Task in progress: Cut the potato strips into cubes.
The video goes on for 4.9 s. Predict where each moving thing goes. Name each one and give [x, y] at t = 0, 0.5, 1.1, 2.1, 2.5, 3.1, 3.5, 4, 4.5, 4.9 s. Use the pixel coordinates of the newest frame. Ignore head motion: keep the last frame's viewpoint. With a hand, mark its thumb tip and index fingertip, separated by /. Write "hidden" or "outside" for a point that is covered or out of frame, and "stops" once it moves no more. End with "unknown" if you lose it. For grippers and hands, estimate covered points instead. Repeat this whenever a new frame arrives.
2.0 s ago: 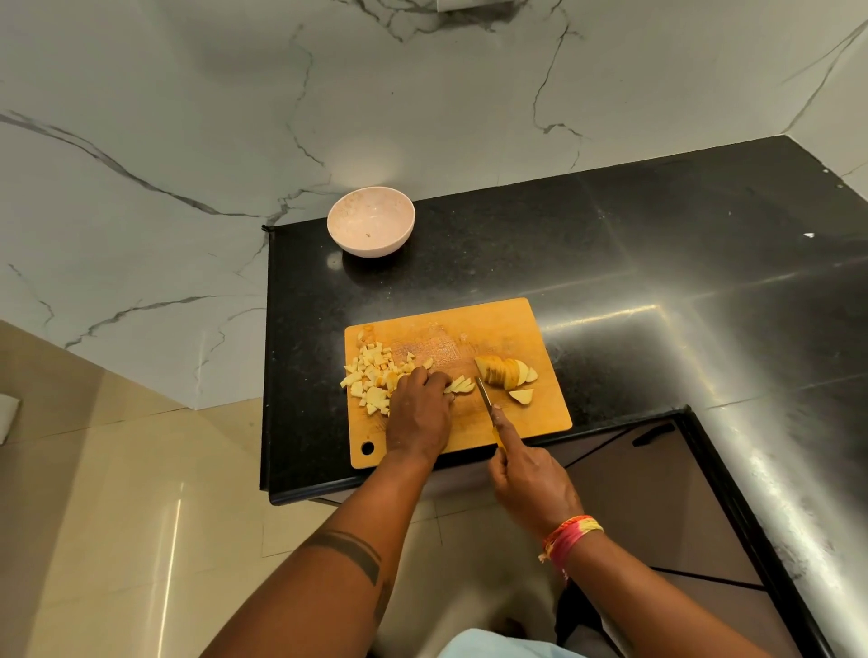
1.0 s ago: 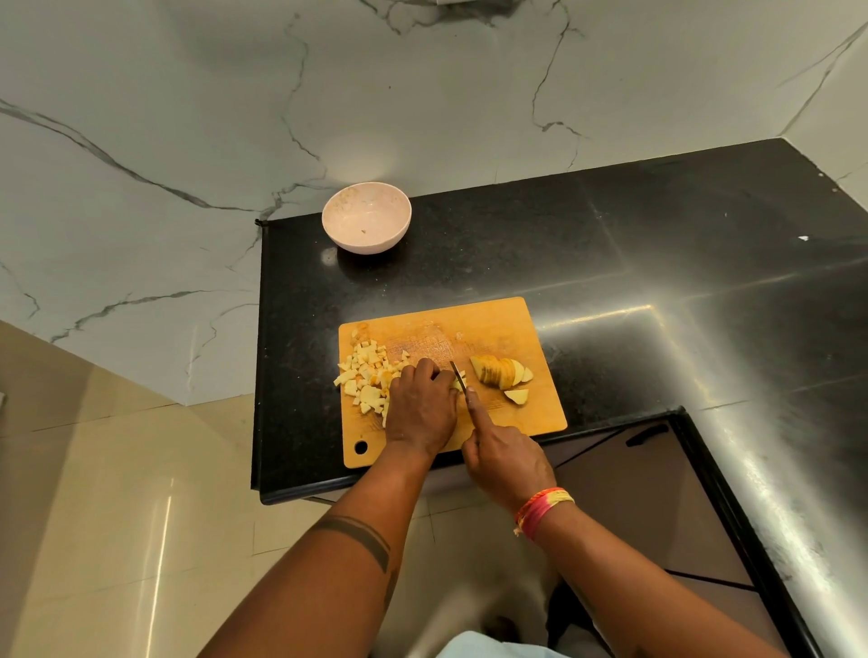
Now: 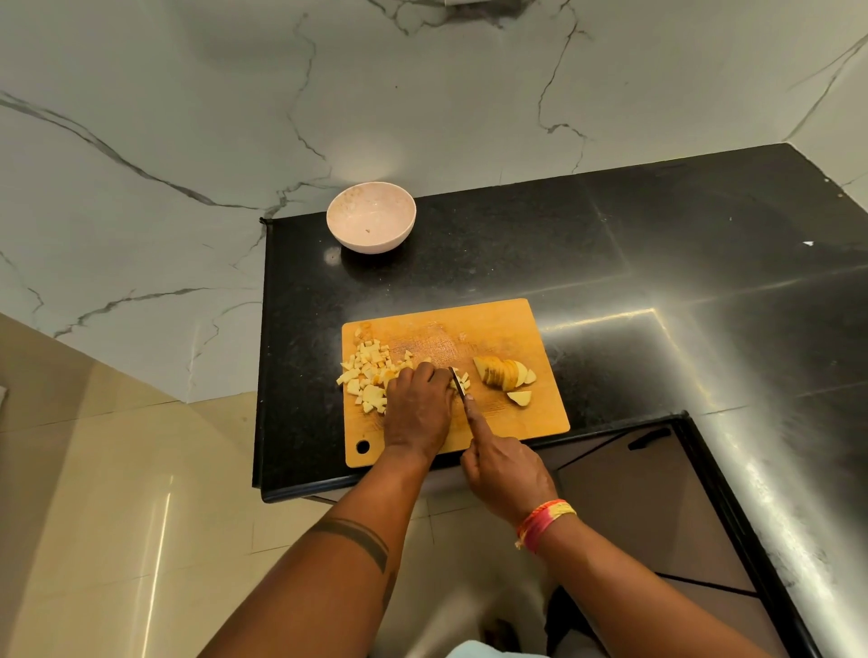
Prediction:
yellow-handled knife: [465, 400] [472, 419] [447, 405] [511, 389] [510, 389] [503, 405] [488, 419] [476, 403] [484, 433] [475, 414]
bunch of potato strips: [460, 381] [458, 382] [437, 370] hidden hidden hidden hidden hidden hidden hidden
small stack of potato slices: [481, 368] [481, 368] [481, 368] [484, 367] [484, 375] [483, 381] [465, 390] stops
left hand: [448, 387]/[443, 378] [445, 381]/[438, 376] [428, 370]/[426, 364] [487, 378]/[484, 353] [476, 375]/[478, 359] [482, 388]/[481, 374] [466, 398]/[460, 370] [461, 393]/[462, 377] [464, 395]/[461, 380] [457, 394]/[458, 389]
right hand: [471, 444]/[474, 390] [483, 471]/[485, 412] [448, 457]/[456, 400] [510, 427]/[520, 376] [509, 431]/[519, 380] [502, 446]/[507, 394] [488, 459]/[494, 407] [477, 446]/[483, 393] [490, 489]/[497, 427] [476, 457]/[484, 402]

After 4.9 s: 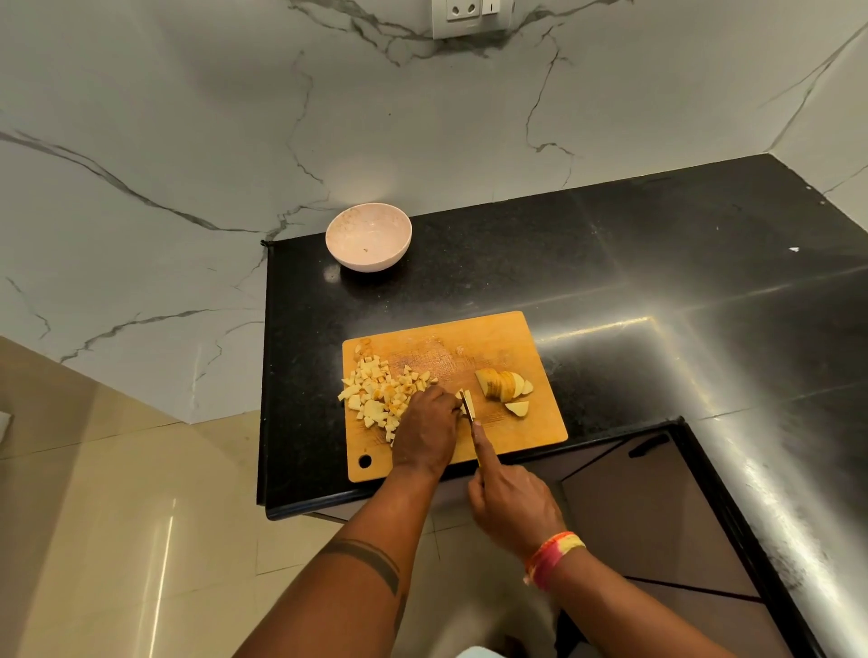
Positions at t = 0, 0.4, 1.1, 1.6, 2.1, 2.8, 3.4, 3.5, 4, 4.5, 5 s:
yellow-handled knife: [473, 426] [473, 428] [493, 421] [483, 429] [468, 410] [463, 419] [475, 439] [463, 422] [463, 436] [467, 436] [495, 404]
left hand: [456, 406]/[457, 402] [457, 406]/[457, 404] [460, 402]/[462, 383] [459, 403]/[452, 382] [456, 400]/[451, 388] [449, 409]/[443, 392] [447, 409]/[442, 390] [442, 409]/[439, 390] [444, 404]/[438, 397] [431, 395]/[432, 387] [472, 382]/[470, 361]
right hand: [476, 469]/[482, 413] [481, 479]/[483, 421] [498, 470]/[503, 415] [487, 469]/[492, 415] [472, 455]/[474, 402] [472, 462]/[472, 408] [484, 480]/[482, 422] [473, 466]/[471, 410] [475, 486]/[473, 427] [466, 480]/[477, 422] [497, 450]/[506, 395]

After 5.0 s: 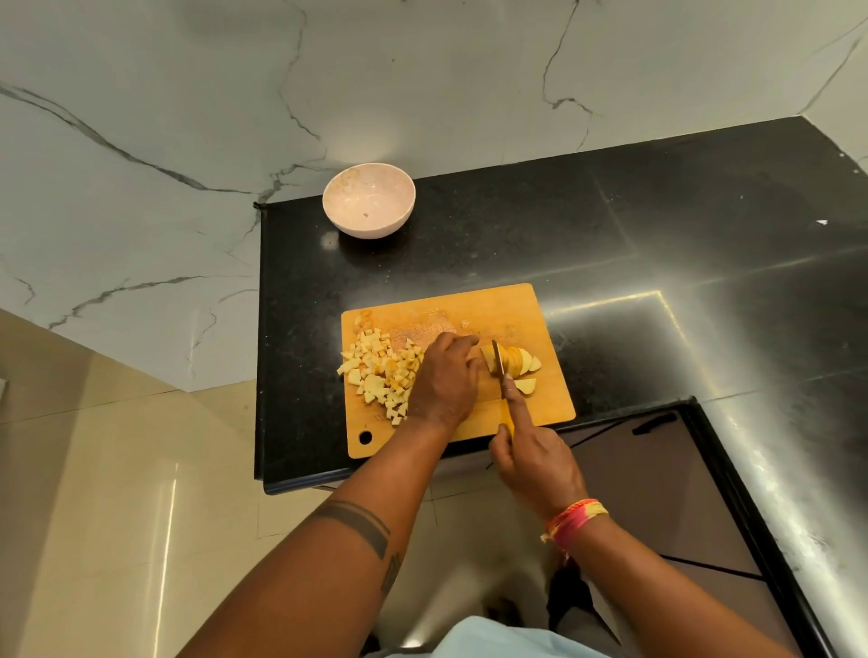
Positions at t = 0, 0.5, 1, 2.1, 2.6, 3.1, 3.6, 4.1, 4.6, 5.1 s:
yellow-handled knife: [503, 381] [517, 383] [495, 390] [493, 403] [480, 382] [497, 423] [477, 387] [493, 425] [489, 422] [495, 427]
small stack of potato slices: [486, 354] [493, 354] [475, 360] [474, 378] [472, 378] [473, 379] [472, 377] [477, 385] [476, 378] [474, 379]
left hand: [479, 358]/[477, 336] [491, 367]/[488, 341] [469, 368]/[470, 350] [478, 385]/[467, 357] [472, 382]/[467, 363] [474, 386]/[466, 363] [463, 382]/[461, 368] [463, 376]/[460, 368] [470, 389]/[464, 368] [463, 383]/[461, 364]
right hand: [504, 429]/[515, 372] [515, 424]/[528, 370] [497, 434]/[505, 375] [499, 447]/[501, 389] [482, 427]/[484, 374] [507, 475]/[512, 415] [482, 432]/[481, 379] [504, 475]/[505, 414] [498, 473]/[499, 414] [508, 473]/[504, 413]

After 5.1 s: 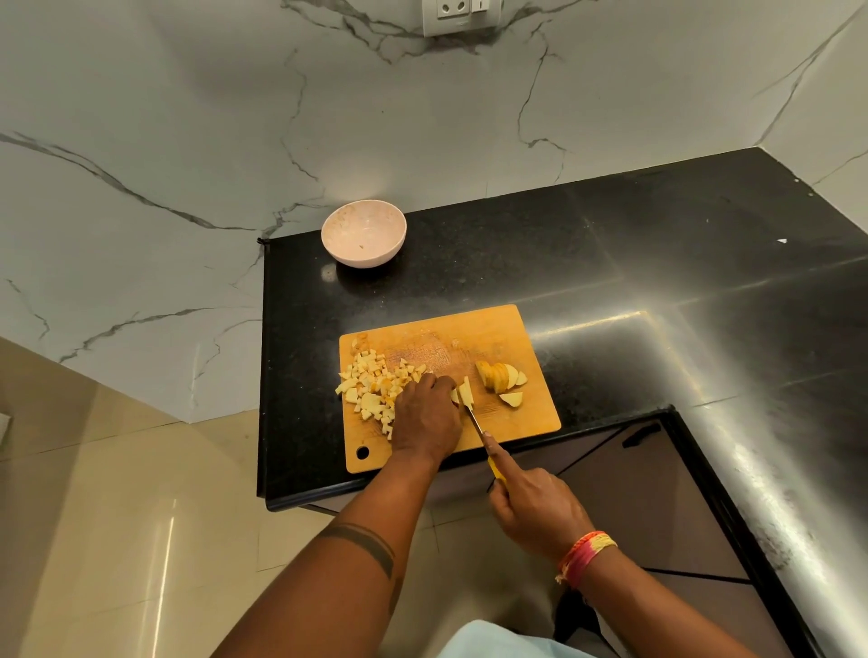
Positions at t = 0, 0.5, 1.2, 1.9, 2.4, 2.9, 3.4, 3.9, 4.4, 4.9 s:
yellow-handled knife: [483, 437] [497, 421] [480, 409] [464, 395] [464, 409] [463, 408] [458, 407] [465, 423] [473, 408] [454, 394]
small stack of potato slices: [462, 393] [465, 390] [459, 386] [461, 387] [458, 391] [459, 391] [456, 390] [453, 389] [451, 389] [432, 387]
left hand: [453, 398]/[451, 380] [477, 399]/[454, 371] [451, 391]/[453, 370] [453, 386]/[451, 375] [441, 389]/[446, 375] [443, 388]/[446, 376] [435, 391]/[435, 380] [437, 389]/[436, 381] [430, 382]/[436, 370] [428, 372]/[431, 367]
right hand: [496, 480]/[491, 424] [508, 460]/[502, 404] [483, 449]/[485, 397] [470, 442]/[472, 390] [470, 453]/[471, 396] [473, 458]/[471, 402] [466, 448]/[463, 396] [477, 467]/[472, 412] [471, 455]/[482, 400] [459, 442]/[466, 388]

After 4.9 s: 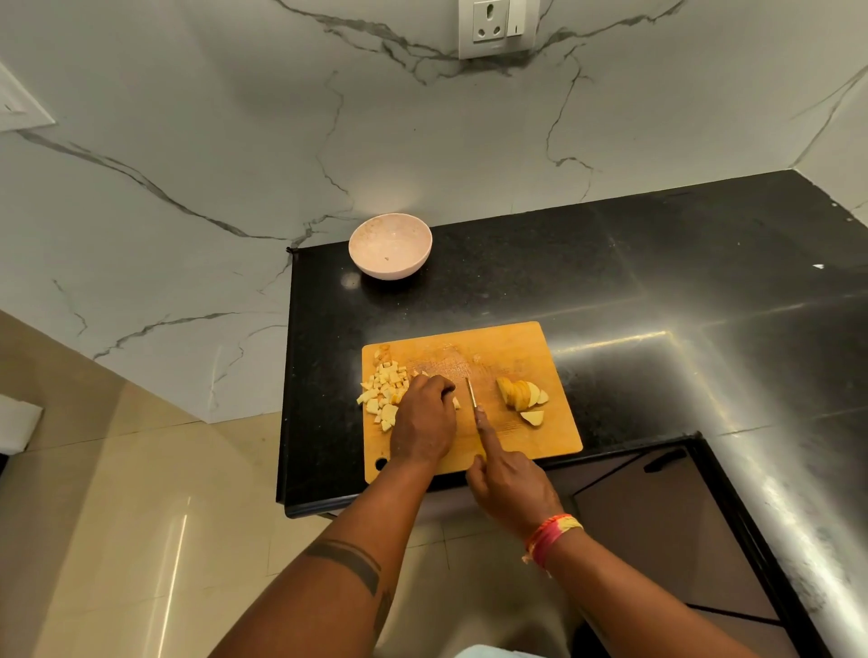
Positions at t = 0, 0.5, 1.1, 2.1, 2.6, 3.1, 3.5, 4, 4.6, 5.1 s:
yellow-handled knife: [476, 410] [528, 407] [524, 412] [515, 420] [504, 428] [496, 420] [499, 425] [511, 458] [513, 452] [505, 420]
small stack of potato slices: [503, 389] [513, 393] [509, 385] [502, 397] [487, 410] [487, 411] [487, 409] [490, 411] [490, 406] [487, 403]
left hand: [450, 387]/[453, 382] [509, 395]/[508, 374] [507, 393]/[507, 367] [503, 406]/[498, 376] [488, 419]/[484, 388] [487, 413]/[481, 395] [485, 413]/[479, 398] [483, 414]/[480, 394] [490, 408]/[478, 386] [482, 408]/[476, 388]
right hand: [480, 459]/[488, 404] [528, 449]/[539, 395] [525, 455]/[533, 401] [517, 462]/[521, 407] [504, 464]/[507, 413] [499, 456]/[500, 409] [506, 472]/[505, 417] [516, 508]/[519, 447] [519, 497]/[519, 439] [515, 451]/[510, 408]

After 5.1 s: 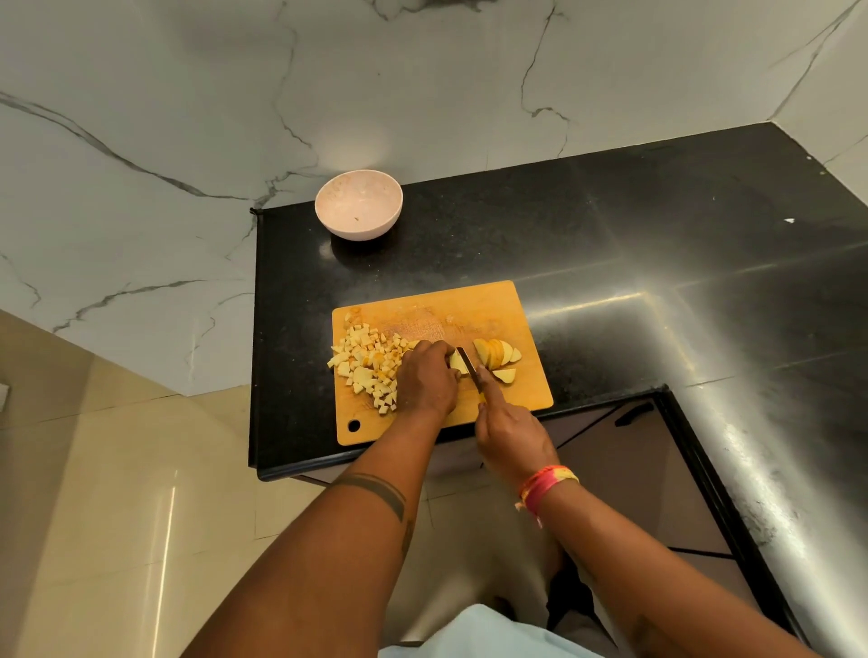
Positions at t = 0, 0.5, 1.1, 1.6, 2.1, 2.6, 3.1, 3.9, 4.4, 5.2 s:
yellow-handled knife: [476, 379] [459, 369] [479, 399] [488, 376] [478, 376] [465, 366] [478, 397] [472, 402] [451, 372] [448, 376]
left hand: [454, 368]/[448, 349] [445, 368]/[446, 356] [447, 363]/[445, 347] [462, 359]/[456, 339] [457, 367]/[453, 344] [450, 362]/[450, 353] [457, 366]/[450, 345] [448, 366]/[444, 351] [439, 364]/[439, 356] [433, 366]/[435, 361]
right hand: [485, 408]/[480, 366] [470, 404]/[465, 358] [495, 437]/[492, 387] [496, 406]/[494, 362] [481, 419]/[484, 369] [471, 407]/[473, 359] [489, 448]/[490, 392] [484, 451]/[484, 396] [457, 413]/[456, 365] [456, 419]/[456, 368]

